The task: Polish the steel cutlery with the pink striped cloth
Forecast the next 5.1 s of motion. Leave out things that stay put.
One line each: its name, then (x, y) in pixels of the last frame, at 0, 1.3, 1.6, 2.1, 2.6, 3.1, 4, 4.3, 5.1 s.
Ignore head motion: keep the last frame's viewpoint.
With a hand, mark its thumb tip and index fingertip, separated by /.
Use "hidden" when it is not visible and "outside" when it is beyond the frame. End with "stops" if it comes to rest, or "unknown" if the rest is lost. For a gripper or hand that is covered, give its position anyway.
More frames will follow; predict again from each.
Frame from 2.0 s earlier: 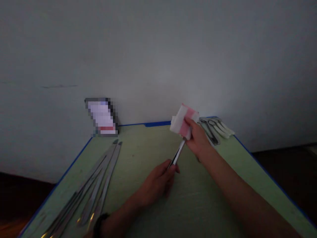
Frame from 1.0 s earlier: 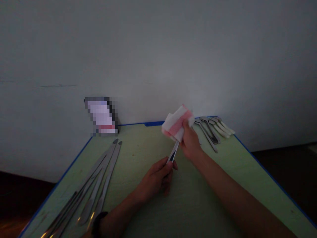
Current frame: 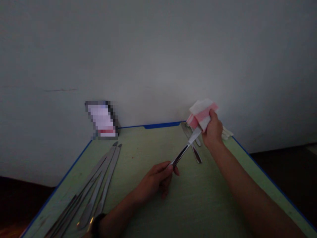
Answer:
pink and white striped cloth: hidden (158, 144) (156, 146) (155, 148) (170, 137) (156, 145) (154, 145) (170, 130) (165, 142)
steel table knife: (188, 144) (169, 136) (168, 137) (162, 136) (170, 164) (161, 155) (160, 151) (170, 149) (167, 155)
left hand: (173, 166)/(177, 175) (160, 161)/(159, 176) (161, 163)/(158, 180) (162, 164)/(159, 182) (171, 199)/(164, 210) (165, 170)/(168, 169) (162, 167)/(165, 170) (164, 167)/(166, 176) (161, 163)/(165, 173)

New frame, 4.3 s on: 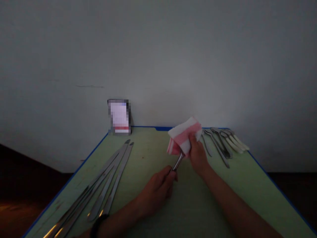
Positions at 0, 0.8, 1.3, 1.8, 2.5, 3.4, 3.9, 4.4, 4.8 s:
pink and white striped cloth: (184, 136) (177, 147) (200, 133) (182, 145) (203, 132) (198, 145) (166, 193) (171, 191) (171, 191)
steel table knife: (182, 155) (179, 160) (190, 159) (180, 162) (187, 162) (174, 145) (174, 142) (193, 143) (197, 150)
left hand: (176, 173)/(176, 183) (173, 168)/(175, 179) (177, 177)/(181, 188) (174, 171)/(177, 180) (175, 175)/(180, 186) (166, 161)/(166, 173) (169, 153)/(175, 157) (200, 156)/(198, 160) (206, 156)/(197, 169)
right hand: (190, 134)/(188, 151) (182, 145)/(181, 162) (211, 131)/(205, 144) (190, 143)/(184, 160) (213, 130)/(205, 141) (201, 146)/(198, 160) (173, 185)/(173, 182) (212, 162)/(206, 158) (211, 163)/(205, 158)

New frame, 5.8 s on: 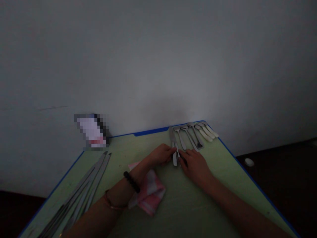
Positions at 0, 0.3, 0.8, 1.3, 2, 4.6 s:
pink and white striped cloth: (149, 191) (149, 191) (149, 191) (149, 191) (149, 191) (139, 164)
left hand: (179, 148)/(170, 160) (178, 147)/(170, 159) (177, 149)/(170, 155) (176, 165)/(176, 147) (178, 164)/(178, 147) unknown
right hand: (180, 158)/(178, 151) (180, 159)/(178, 151) (180, 159)/(177, 152) (177, 164)/(178, 151) (183, 161)/(180, 151) (140, 160)/(144, 150)

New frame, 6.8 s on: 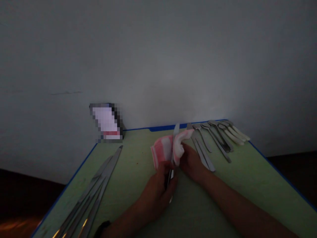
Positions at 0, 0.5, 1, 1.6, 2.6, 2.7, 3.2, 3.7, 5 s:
pink and white striped cloth: (169, 148) (170, 146) (171, 144) hidden (183, 142) (181, 141) (170, 147) (170, 147) (171, 141)
steel table knife: (173, 161) (173, 156) (175, 161) (182, 162) (186, 178) (185, 177) (178, 156) (178, 157) (178, 143)
left hand: (175, 178)/(175, 171) (170, 170)/(171, 169) (174, 173)/(173, 170) (181, 200)/(190, 204) outside/(184, 223) outside/(188, 220) (182, 190)/(182, 185) (184, 194)/(184, 191) (175, 167)/(173, 168)

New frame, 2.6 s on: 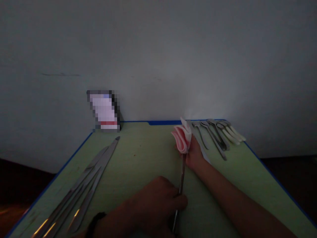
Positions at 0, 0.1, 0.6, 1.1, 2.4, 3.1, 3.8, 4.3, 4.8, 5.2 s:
pink and white striped cloth: (182, 137) (180, 136) (169, 141) (169, 141) (171, 136) (165, 142) (171, 137) (165, 140) (176, 133) (168, 139)
steel table knife: (183, 172) (182, 171) (176, 151) (176, 151) (178, 138) (174, 136) (174, 157) (165, 161) (171, 160) (168, 161)
left hand: outside/(178, 214) outside/(182, 211) (179, 183)/(179, 179) (181, 187)/(181, 184) (173, 161)/(171, 162) (173, 163)/(167, 177) (177, 170)/(173, 183) (170, 155)/(169, 166) (173, 164)/(171, 176) (172, 160)/(171, 172)
right hand: (186, 130)/(182, 133) (184, 130)/(180, 134) (177, 136)/(171, 146) (176, 135)/(172, 144) (176, 135)/(173, 135) (169, 141)/(169, 150) (177, 134)/(174, 143) (170, 138)/(170, 149) (181, 132)/(179, 145) (173, 136)/(173, 150)

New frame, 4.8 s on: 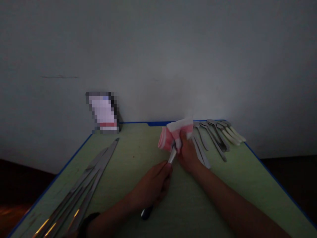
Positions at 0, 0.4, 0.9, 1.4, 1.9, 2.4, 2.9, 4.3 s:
pink and white striped cloth: (175, 134) (166, 140) (173, 137) (179, 135) (182, 138) (181, 140) (172, 137) (180, 138)
steel table knife: (169, 162) (166, 163) (172, 163) (170, 164) (172, 164) (172, 165) (166, 164) (179, 165)
left hand: (172, 166)/(170, 178) (171, 162)/(170, 174) (175, 172)/(172, 181) (172, 166)/(169, 179) (172, 165)/(173, 179) (173, 165)/(174, 179) (168, 161)/(171, 172) (183, 198)/(187, 185)
right hand: (180, 133)/(178, 146) (171, 137)/(172, 152) unknown

